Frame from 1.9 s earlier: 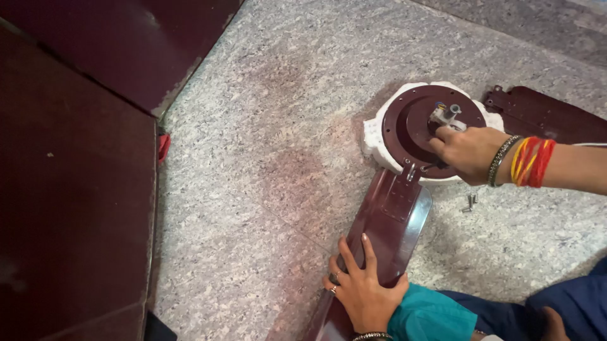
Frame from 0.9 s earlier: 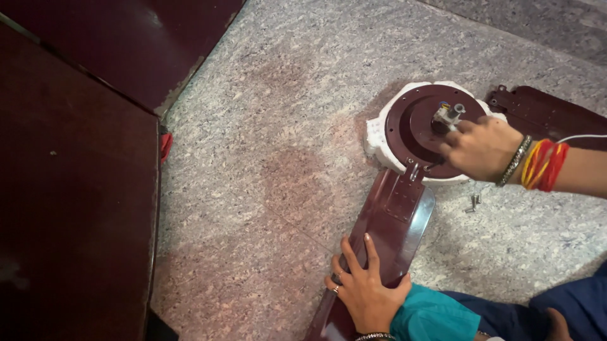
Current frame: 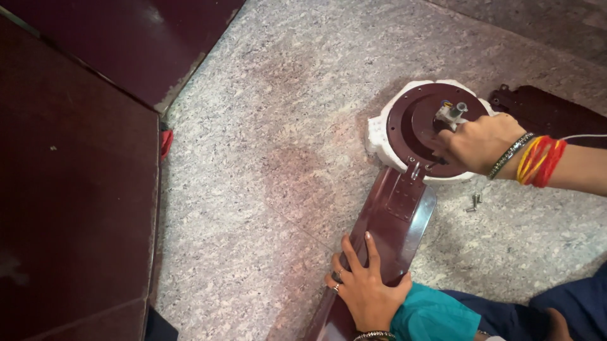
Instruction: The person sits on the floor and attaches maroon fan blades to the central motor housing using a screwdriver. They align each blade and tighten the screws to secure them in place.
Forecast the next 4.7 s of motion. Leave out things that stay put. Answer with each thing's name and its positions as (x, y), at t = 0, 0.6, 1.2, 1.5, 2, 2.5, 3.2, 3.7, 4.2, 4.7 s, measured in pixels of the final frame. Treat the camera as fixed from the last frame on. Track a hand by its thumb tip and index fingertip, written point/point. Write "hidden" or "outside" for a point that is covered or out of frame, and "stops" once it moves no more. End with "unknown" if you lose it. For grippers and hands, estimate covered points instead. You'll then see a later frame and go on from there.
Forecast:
black screwdriver: (441, 159) (443, 160) (439, 155) (438, 156) (449, 162) (457, 146) (470, 122) (531, 164) (586, 216) (560, 221)
left hand: (407, 276)/(366, 232) (406, 275)/(366, 232) (404, 269)/(363, 231) (406, 270)/(365, 226) (404, 274)/(365, 227) (354, 260)/(317, 238) (410, 251)/(393, 235) (500, 259)/(488, 245) (552, 325)/(539, 308) (538, 311)/(513, 306)
right hand: (445, 153)/(455, 139) (455, 152)/(462, 144) (452, 149)/(440, 139) (435, 158)/(451, 143) (435, 181)/(451, 150) (429, 144)/(432, 143) (477, 139)/(463, 126) (517, 176)/(515, 153) (575, 219)/(570, 207) (552, 227)/(545, 213)

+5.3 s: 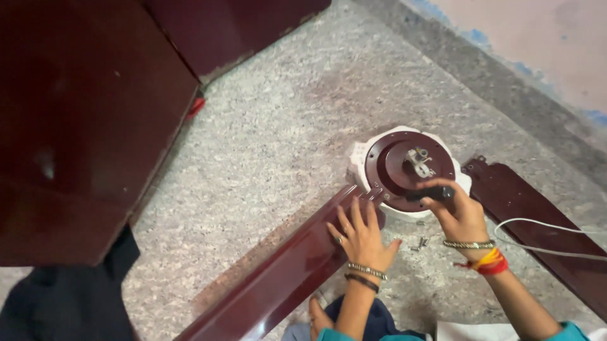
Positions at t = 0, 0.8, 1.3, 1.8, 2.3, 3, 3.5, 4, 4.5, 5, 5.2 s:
black screwdriver: (429, 194) (407, 158) (401, 160) (393, 157) (384, 155) (388, 158) (383, 157) (382, 155) (381, 153) (387, 154) (385, 160)
left hand: (399, 242)/(368, 203) (389, 203)/(367, 169) (388, 175)/(380, 152) (409, 152)/(401, 140) (404, 163)/(403, 146) (386, 160)/(394, 142) (396, 159)/(395, 147) (383, 167)/(395, 146) (386, 164)/(393, 150) (407, 160)/(393, 157) (397, 160)/(379, 146)
right hand: (427, 202)/(430, 187) (403, 161)/(409, 140) (389, 162)/(410, 153) (403, 196)/(410, 180) (393, 252)/(392, 235) (402, 238)/(406, 216) (400, 225)/(404, 196) (405, 226)/(404, 197) stops

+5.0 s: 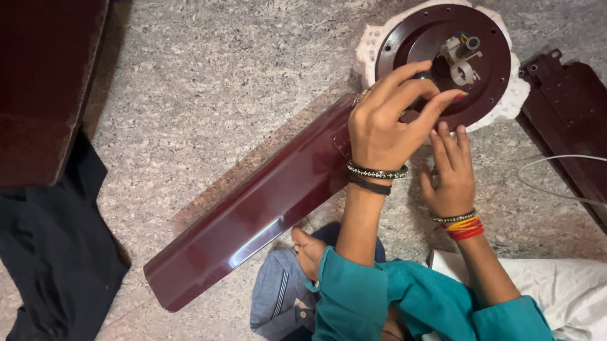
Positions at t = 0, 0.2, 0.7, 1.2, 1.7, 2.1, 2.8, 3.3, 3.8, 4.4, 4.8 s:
black screwdriver: (421, 80) (415, 86) (407, 85) (409, 94) (423, 96) (557, 219) outside outside outside (598, 170) outside
round maroon fan motor on white foam: (443, 67) (443, 67) (443, 67) (443, 67) (443, 67) (443, 67) (443, 67) (443, 67) (439, 66) (440, 77) (451, 79)
maroon fan blade: (266, 199) (266, 199) (266, 199) (266, 199) (266, 199) (266, 199) (266, 199) (266, 199) (293, 173) (257, 161) (237, 165)
maroon fan blade: (572, 133) (572, 133) (572, 133) (572, 133) (572, 133) (572, 133) outside outside outside outside outside
left hand: (451, 93)/(428, 86) (435, 88)/(411, 62) (410, 89)/(415, 65) (402, 99)/(433, 73) (427, 99)/(435, 78) (558, 229)/(578, 206) (481, 212)/(491, 198) (468, 197)/(476, 185) (543, 90)/(554, 68) (520, 114)/(519, 106) (528, 214)/(535, 184)
right hand: (426, 168)/(433, 131) (427, 167)/(432, 131) (427, 168)/(431, 133) (426, 168)/(431, 134) (478, 158)/(507, 121) (514, 200)/(543, 159) (566, 181)/outside (581, 185)/outside (592, 201)/outside (565, 194)/outside (597, 202)/outside

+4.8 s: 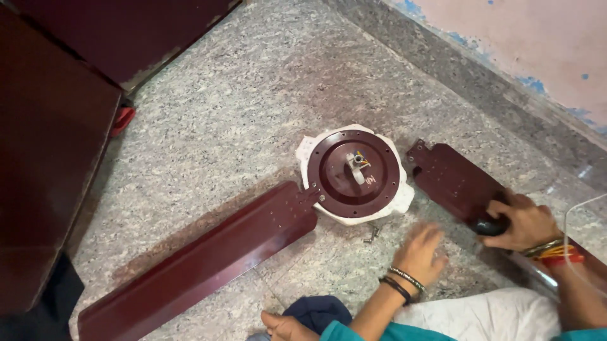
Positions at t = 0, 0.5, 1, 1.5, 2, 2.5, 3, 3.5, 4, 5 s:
black screwdriver: (487, 225) (508, 241) (503, 241) (504, 236) (495, 232) (500, 226) stops
maroon fan blade: (520, 233) (511, 250) (499, 252) (497, 251) (485, 249) (484, 243) stops
small metal screw: hidden hidden hidden hidden hidden (371, 219) (384, 195) stops
left hand: (442, 259)/(438, 234) (462, 225)/(475, 225) (447, 227)/(461, 227) (457, 231)/(467, 241) (372, 234)/(369, 227) (372, 235)/(379, 229) (383, 196)/(380, 192) (378, 199)/(380, 195) (381, 197)/(381, 184) (381, 198)/(387, 191)
right hand: (483, 239)/(492, 212) (493, 273)/(495, 235) (478, 252)/(502, 243) (471, 243)/(502, 219) (463, 238)/(497, 223) (474, 238)/(499, 211) (476, 242)/(497, 211) stops

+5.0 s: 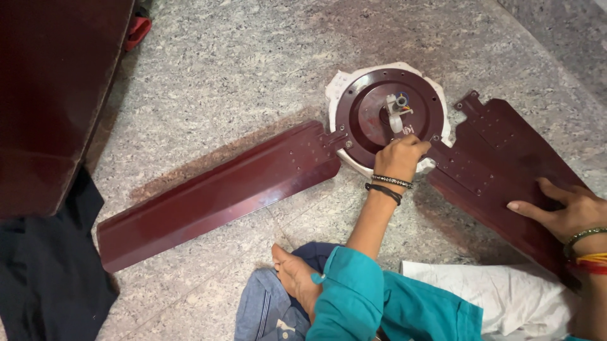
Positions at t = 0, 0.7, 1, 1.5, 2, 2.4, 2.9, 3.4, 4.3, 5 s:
black screwdriver: (550, 199) (546, 200) (548, 200) (547, 200) (546, 201) (545, 202) (548, 203) (548, 205) (550, 177) (462, 141)
left hand: (419, 153)/(428, 146) (423, 154)/(431, 147) (426, 154)/(433, 147) (418, 149)/(432, 135) (427, 153)/(425, 146) (438, 164)/(425, 147) (476, 194)/(478, 200) (476, 198)/(481, 198) (475, 199)/(479, 198) (477, 199)/(481, 204)
right hand: (520, 215)/(550, 186) (513, 215)/(547, 185) (511, 209)/(551, 185) (513, 209)/(551, 187) (511, 210)/(547, 189) (510, 211)/(548, 187) (512, 211)/(543, 186) (523, 205)/(553, 194) (544, 180)/(568, 173) (459, 140)/(477, 120)

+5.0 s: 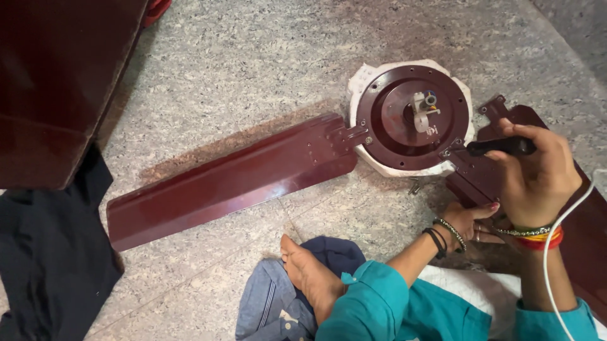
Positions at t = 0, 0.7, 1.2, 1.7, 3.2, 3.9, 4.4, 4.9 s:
black screwdriver: (498, 147) (491, 149) (487, 146) (491, 146) (497, 145) (504, 146) (496, 135) (483, 153)
maroon fan blade: (541, 223) (542, 221) (541, 223) (542, 220) (554, 223) (550, 224) (546, 223) (543, 222)
left hand: (495, 206)/(497, 210) (495, 205)/(499, 207) (493, 204)/(499, 205) (495, 205)/(499, 205) (494, 210)/(505, 212) (494, 207)/(499, 209) (480, 219)/(492, 215) (484, 205)/(485, 201)
right hand: (493, 146)/(519, 126) (485, 148)/(509, 128) (497, 148)/(518, 131) (491, 154)/(510, 136) (507, 131)/(522, 127) (500, 156)/(559, 125) (475, 142)/(486, 130) (451, 155)/(472, 149)

